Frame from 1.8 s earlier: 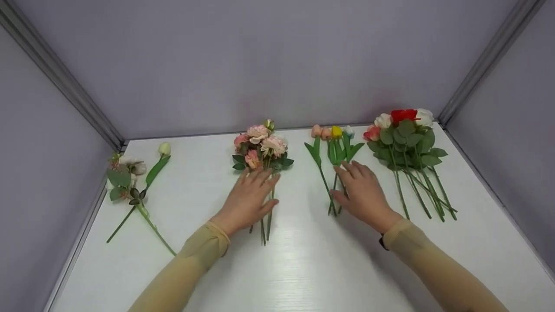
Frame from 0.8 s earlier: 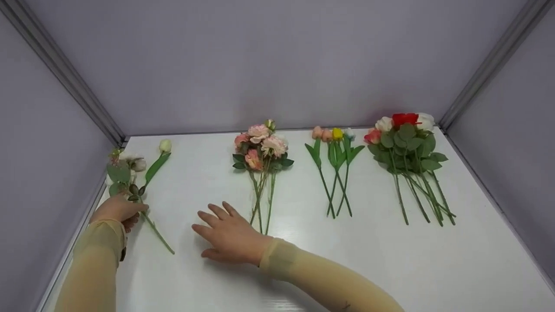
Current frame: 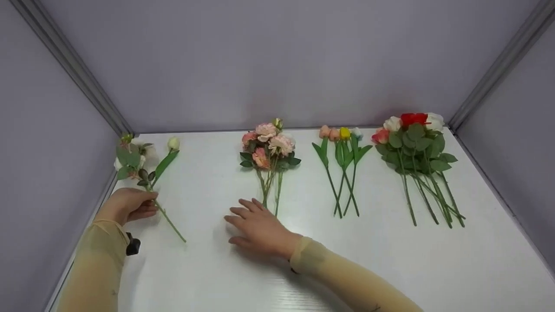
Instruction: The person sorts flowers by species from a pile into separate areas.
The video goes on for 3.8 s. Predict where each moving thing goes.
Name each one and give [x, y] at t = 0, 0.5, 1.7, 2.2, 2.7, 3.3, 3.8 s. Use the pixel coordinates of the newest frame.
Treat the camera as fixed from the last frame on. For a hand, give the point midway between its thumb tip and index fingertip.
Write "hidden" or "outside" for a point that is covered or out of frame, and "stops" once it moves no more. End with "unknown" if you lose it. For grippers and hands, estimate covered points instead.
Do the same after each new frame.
white peony stem: [141, 173] [224, 139] [285, 149] [285, 149] [289, 149] [280, 150] [239, 159]
left hand: [163, 196] [239, 171] [295, 186] [296, 187] [296, 190] [288, 189] [245, 184]
right hand: [230, 227] [273, 212] [292, 224] [292, 223] [294, 223] [291, 220] [310, 210]

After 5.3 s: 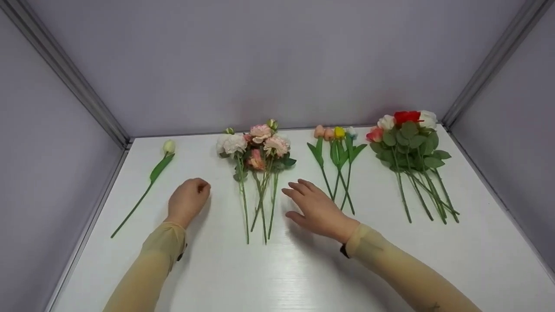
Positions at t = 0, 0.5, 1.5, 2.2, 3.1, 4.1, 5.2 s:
white tulip: [151, 185] [151, 185] [156, 186] [176, 162] [292, 158] [287, 168] [342, 164]
left hand: [211, 186] [147, 194] [141, 207] [182, 183] [293, 175] [289, 168] [332, 222]
right hand: [285, 201] [238, 211] [229, 229] [257, 211] [288, 217] [288, 216] [343, 178]

